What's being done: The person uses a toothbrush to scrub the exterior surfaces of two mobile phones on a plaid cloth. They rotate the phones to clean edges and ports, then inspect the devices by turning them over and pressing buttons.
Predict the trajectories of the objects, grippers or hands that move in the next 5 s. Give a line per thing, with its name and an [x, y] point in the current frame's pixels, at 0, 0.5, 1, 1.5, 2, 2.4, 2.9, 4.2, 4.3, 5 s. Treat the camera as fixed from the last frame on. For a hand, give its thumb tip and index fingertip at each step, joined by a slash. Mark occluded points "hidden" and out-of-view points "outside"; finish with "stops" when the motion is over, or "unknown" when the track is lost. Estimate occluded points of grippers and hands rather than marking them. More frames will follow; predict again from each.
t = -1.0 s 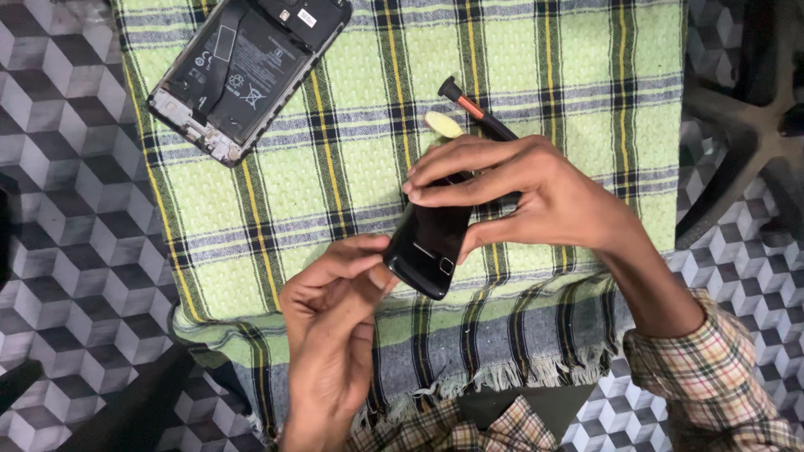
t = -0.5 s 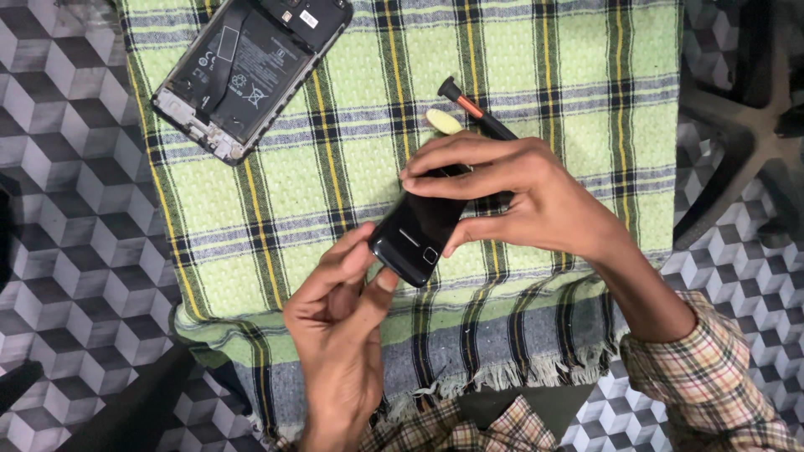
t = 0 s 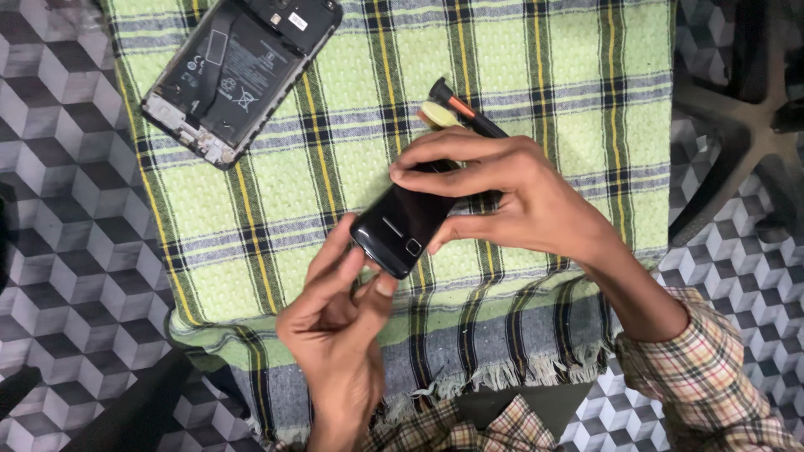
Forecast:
small black keypad phone: [407, 216] [401, 198] [395, 191] [393, 188] [397, 192] [405, 213] [417, 221] [447, 230] [450, 238] [488, 279]
left hand: [385, 285]/[355, 246] [384, 254]/[337, 206] [361, 219]/[319, 175] [348, 218]/[313, 173] [346, 216]/[326, 176] [386, 228]/[353, 181] [441, 268]/[417, 203] [475, 273]/[476, 236] [479, 282]/[485, 253] [532, 339]/[499, 254]
right hand: [439, 250]/[404, 188] [424, 247]/[397, 170] [408, 234]/[392, 169] [398, 233]/[387, 166] [398, 232]/[392, 166] [415, 232]/[397, 185] [436, 255]/[449, 203] [477, 256]/[498, 216] [487, 240]/[492, 213] [531, 306]/[512, 242]

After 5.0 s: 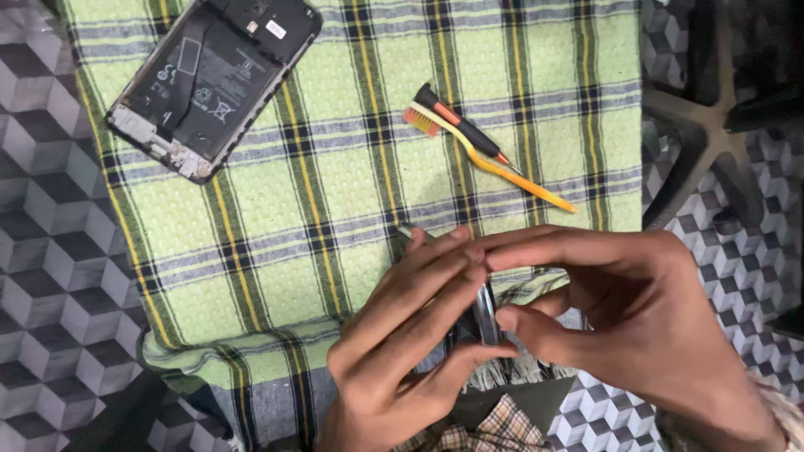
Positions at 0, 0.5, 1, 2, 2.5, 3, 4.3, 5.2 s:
small black keypad phone: [470, 289] [477, 288] [456, 267] [434, 212] [428, 176] [416, 173] [396, 180] [371, 216]
left hand: [515, 346]/[481, 264] [513, 337]/[497, 274] [513, 313]/[515, 288] [414, 297]/[473, 232] [427, 256]/[461, 200] [438, 242]/[458, 198] [417, 221]/[358, 131] [348, 214]/[330, 128]
right hand: [512, 312]/[490, 250] [516, 326]/[496, 258] [509, 304]/[517, 248] [477, 292]/[468, 243] [457, 258]/[459, 205] [444, 253]/[457, 196] [418, 236]/[431, 178] [417, 296]/[423, 206]

